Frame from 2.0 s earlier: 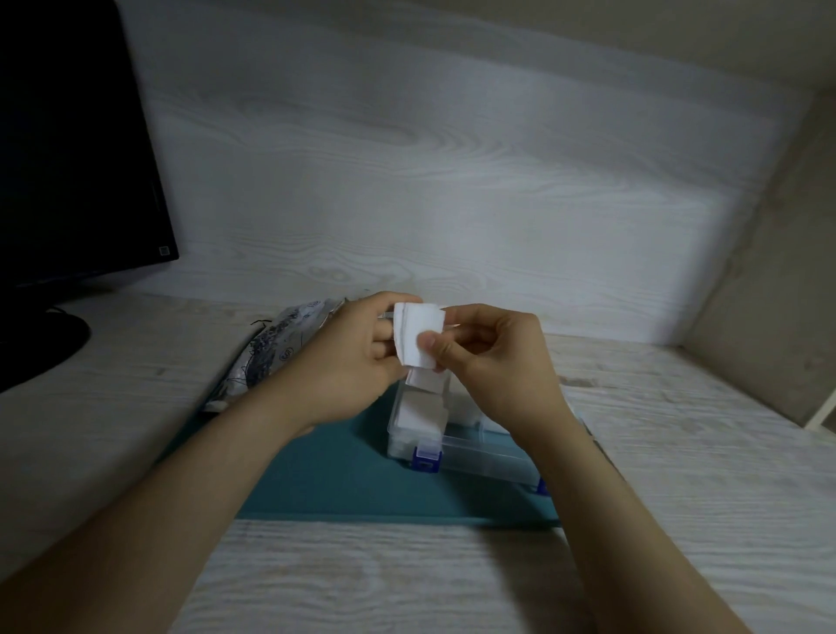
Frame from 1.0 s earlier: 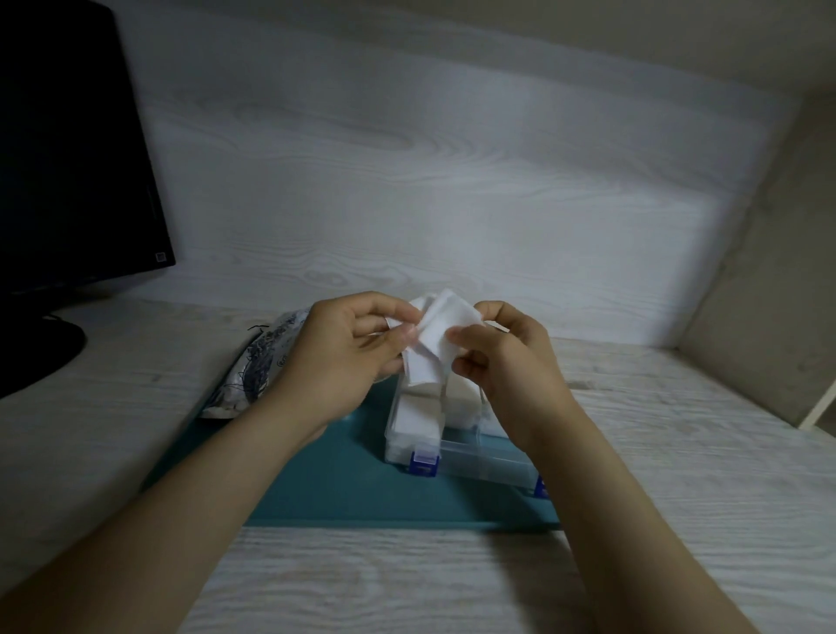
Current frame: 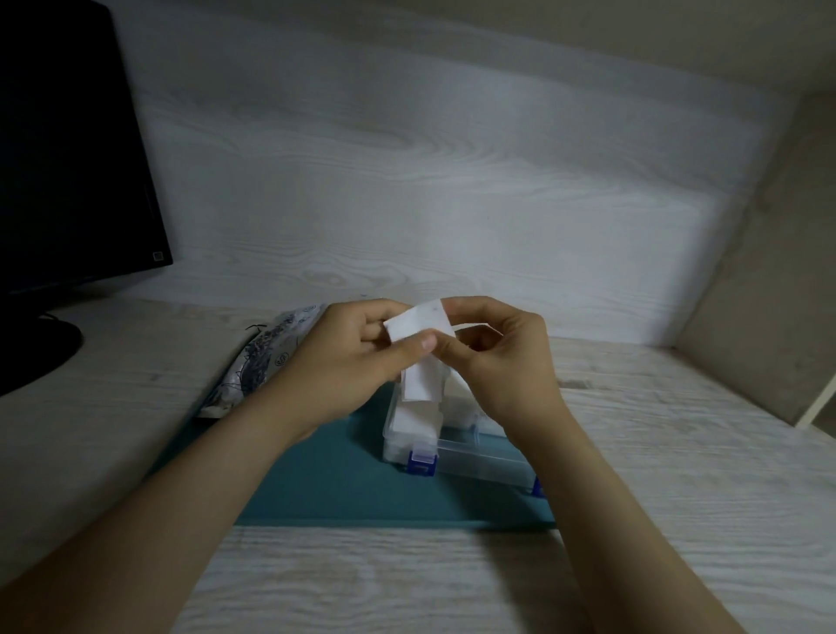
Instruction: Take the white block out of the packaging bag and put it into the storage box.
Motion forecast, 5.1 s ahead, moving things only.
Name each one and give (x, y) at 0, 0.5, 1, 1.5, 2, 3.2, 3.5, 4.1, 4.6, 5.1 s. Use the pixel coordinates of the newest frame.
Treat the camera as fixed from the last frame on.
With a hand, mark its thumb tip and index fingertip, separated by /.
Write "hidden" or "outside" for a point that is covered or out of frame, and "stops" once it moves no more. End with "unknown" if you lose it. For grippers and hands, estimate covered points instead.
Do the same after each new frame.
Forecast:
stack of white square pads: (421, 342) (408, 327) (413, 325) (422, 337) (399, 308) (420, 320) (420, 329) (423, 340) (464, 410) (452, 425)
left hand: (423, 336)/(432, 325) (391, 312)/(403, 300) (396, 319)/(407, 301) (393, 310)/(428, 312) (384, 314)/(394, 291) (406, 319)/(415, 314) (413, 327)/(420, 316) (422, 338)/(441, 336) (410, 393)/(439, 393) (421, 403)/(441, 412)
right hand: (425, 333)/(436, 308) (441, 329)/(443, 302) (464, 308)/(458, 291) (439, 321)/(452, 311) (403, 343)/(442, 321) (419, 334)/(441, 302) (396, 362)/(429, 307) (444, 333)/(436, 310) (480, 394)/(483, 385) (456, 415)/(471, 416)

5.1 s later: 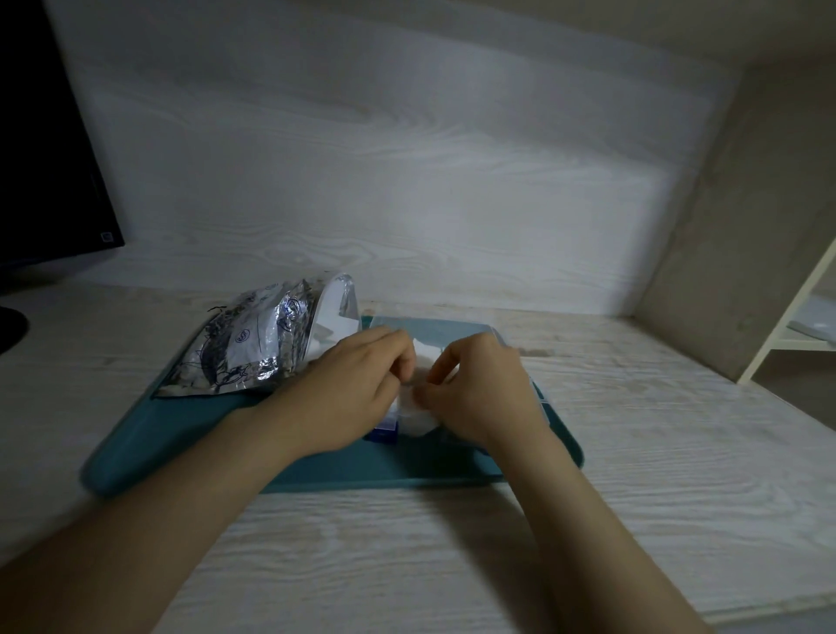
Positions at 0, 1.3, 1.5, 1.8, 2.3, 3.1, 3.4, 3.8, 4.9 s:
stack of white square pads: (418, 395) (409, 413) (420, 409) (427, 413) (419, 406) (411, 413) (419, 415) stops
silver foil packaging bag: (264, 337) (264, 337) (264, 337) (264, 337) (264, 337) (264, 337) (264, 337) (243, 314) (247, 311)
left hand: (384, 372)/(403, 378) (391, 383)/(406, 411) (388, 375)/(410, 396) (418, 418)/(408, 407) (432, 427)/(419, 386) (366, 338)/(380, 358) (335, 314)/(285, 258) (284, 286)/(282, 312) (262, 279)/(281, 303)
right hand: (419, 383)/(434, 384) (410, 414)/(435, 426) (448, 373)/(464, 405) (450, 388)/(434, 394) (440, 384)/(442, 381) (424, 375)/(407, 390) (414, 341)/(391, 329) (339, 303)/(349, 294) (296, 296)/(309, 311)

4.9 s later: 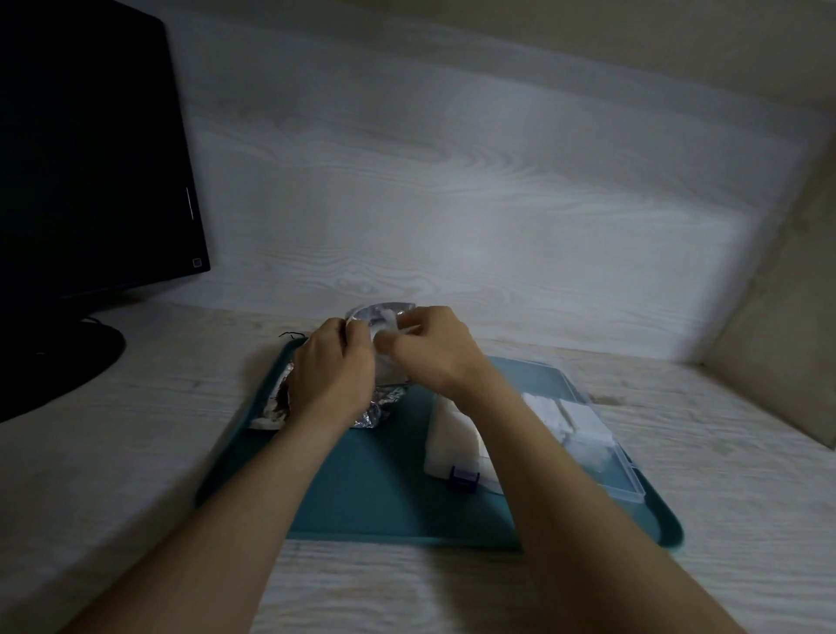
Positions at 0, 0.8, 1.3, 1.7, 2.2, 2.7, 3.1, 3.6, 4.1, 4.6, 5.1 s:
silver foil packaging bag: (359, 359) (364, 366) (378, 376) (404, 386) stops
stack of white square pads: hidden (399, 339) (470, 309) (474, 337) (455, 333) (466, 356) (472, 370) (474, 370) (474, 369) (468, 368) (466, 364)
left hand: (349, 316)/(361, 338) (359, 322)/(358, 364) (422, 335)/(410, 294) (468, 348)/(456, 313) (444, 342)/(443, 327) (465, 359)/(470, 339) (455, 391)/(481, 362) (462, 391)/(482, 361) (461, 388)/(482, 356) (450, 378)/(476, 347) (451, 395)/(483, 354)
right hand: (380, 333)/(389, 349) (414, 337)/(404, 327) (459, 305)/(474, 307) (485, 368)/(482, 336) (523, 340)/(522, 334) (508, 346)/(508, 315) (506, 353)/(506, 314) (510, 351)/(509, 319) (506, 355)/(513, 323) (537, 334)/(548, 308) (491, 363)/(502, 340)

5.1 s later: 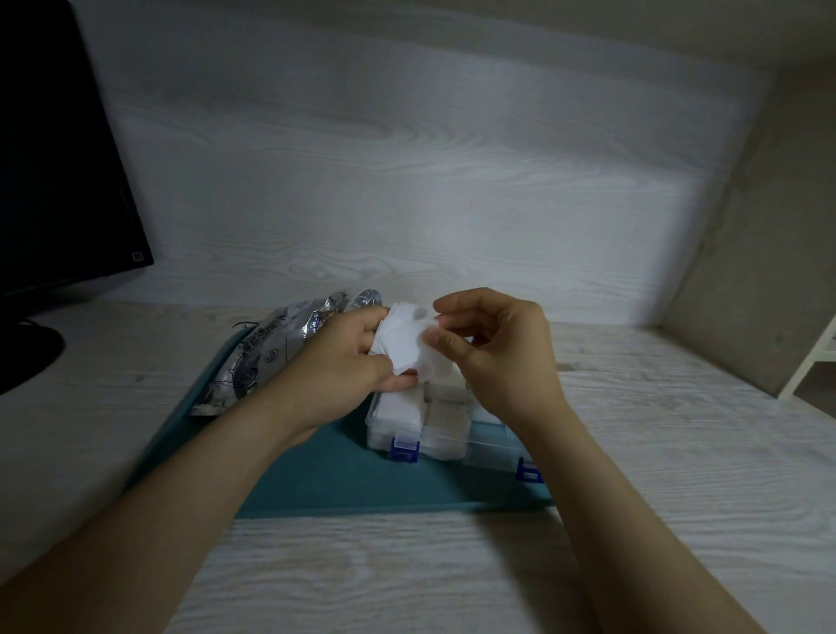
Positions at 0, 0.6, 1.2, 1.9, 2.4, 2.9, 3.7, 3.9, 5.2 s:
stack of white square pads: (405, 337) (405, 348) (403, 338) (382, 320) (382, 317) (379, 317) (377, 320) (375, 319) (401, 345)
stack of white square pads: hidden hidden hidden (421, 340) (418, 341) (431, 323) (413, 335) (416, 342) (450, 396)
left hand: (393, 369)/(423, 326) (380, 319)/(409, 338) (419, 349)/(423, 331) (391, 342)/(416, 317) (397, 341)/(414, 312) (392, 340)/(410, 314) (398, 339)/(414, 320) (393, 336)/(415, 322) (392, 338)/(416, 322)
right hand: (429, 334)/(438, 310) (398, 381)/(395, 339) (436, 323)/(425, 320) (432, 327)/(435, 315) (426, 328)/(426, 311) (450, 311)/(436, 304) (417, 334)/(419, 295) (399, 365)/(409, 308) (466, 372)/(463, 368)

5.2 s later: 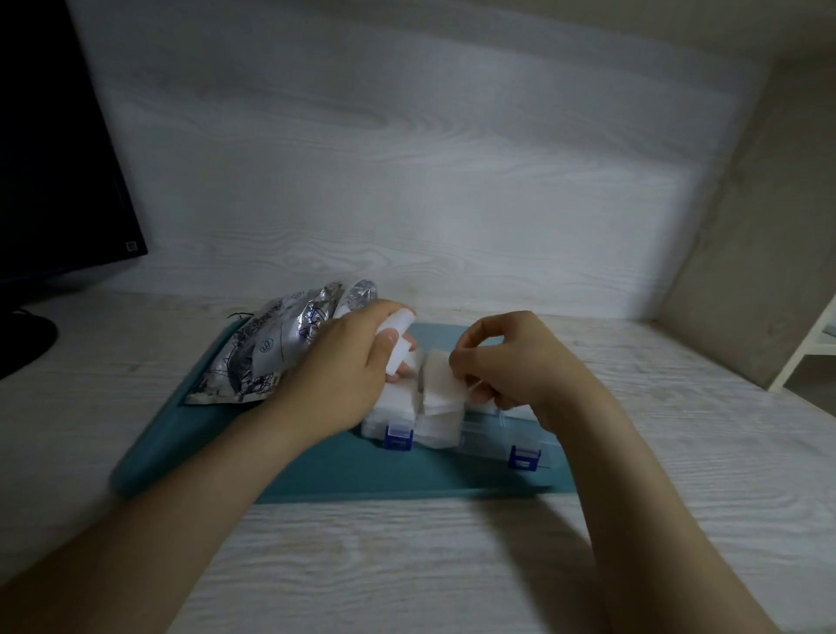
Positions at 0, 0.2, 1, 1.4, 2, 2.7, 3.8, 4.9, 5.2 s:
stack of white square pads: (396, 335) (408, 353) (393, 332) (396, 320) (397, 340) (409, 314) (401, 330) (477, 430) (480, 431)
stack of white square pads: (443, 383) (444, 387) (442, 397) (437, 414) stops
left hand: (386, 327)/(411, 312) (401, 343)/(421, 335) (400, 336)/(405, 316) (378, 301)/(409, 308) (372, 297)/(411, 322) (377, 305)/(410, 307) (400, 339)/(430, 330) (479, 440)/(459, 422) (462, 407)/(455, 407)
right hand: (460, 361)/(457, 357) (462, 370)/(453, 370) (430, 349)/(437, 350) (408, 336)/(415, 312) (383, 374)/(390, 318) (434, 307)/(430, 319) (409, 345)/(408, 286) (493, 419)/(489, 395) (489, 403)/(492, 385)

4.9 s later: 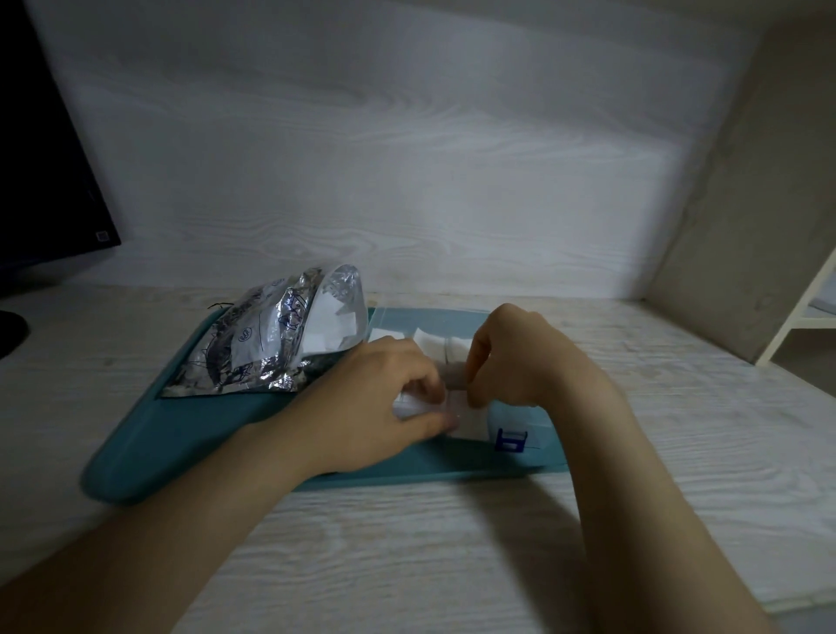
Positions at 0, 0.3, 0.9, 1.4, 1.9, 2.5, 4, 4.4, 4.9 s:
silver foil packaging bag: (272, 332) (272, 332) (271, 328) (271, 331) (262, 329) (270, 320) (228, 319) stops
stack of white square pads: hidden hidden hidden hidden hidden (339, 291) (375, 312) (362, 312) (366, 313)
left hand: (463, 423)/(442, 406) (445, 391)/(438, 391) (297, 289)/(296, 295) (244, 308)/(256, 322) (249, 289)/(265, 322) (313, 319)/(285, 302) (369, 329)/(381, 264) (373, 341)/(383, 282) (378, 333)/(379, 283)
right hand: (479, 402)/(475, 378) (475, 386)/(478, 368) (367, 315)/(345, 295) (329, 313)/(332, 320) (314, 310)/(313, 307) (363, 285)/(352, 268) (390, 325)/(378, 279) (383, 310)/(385, 295) (387, 334)/(382, 291)

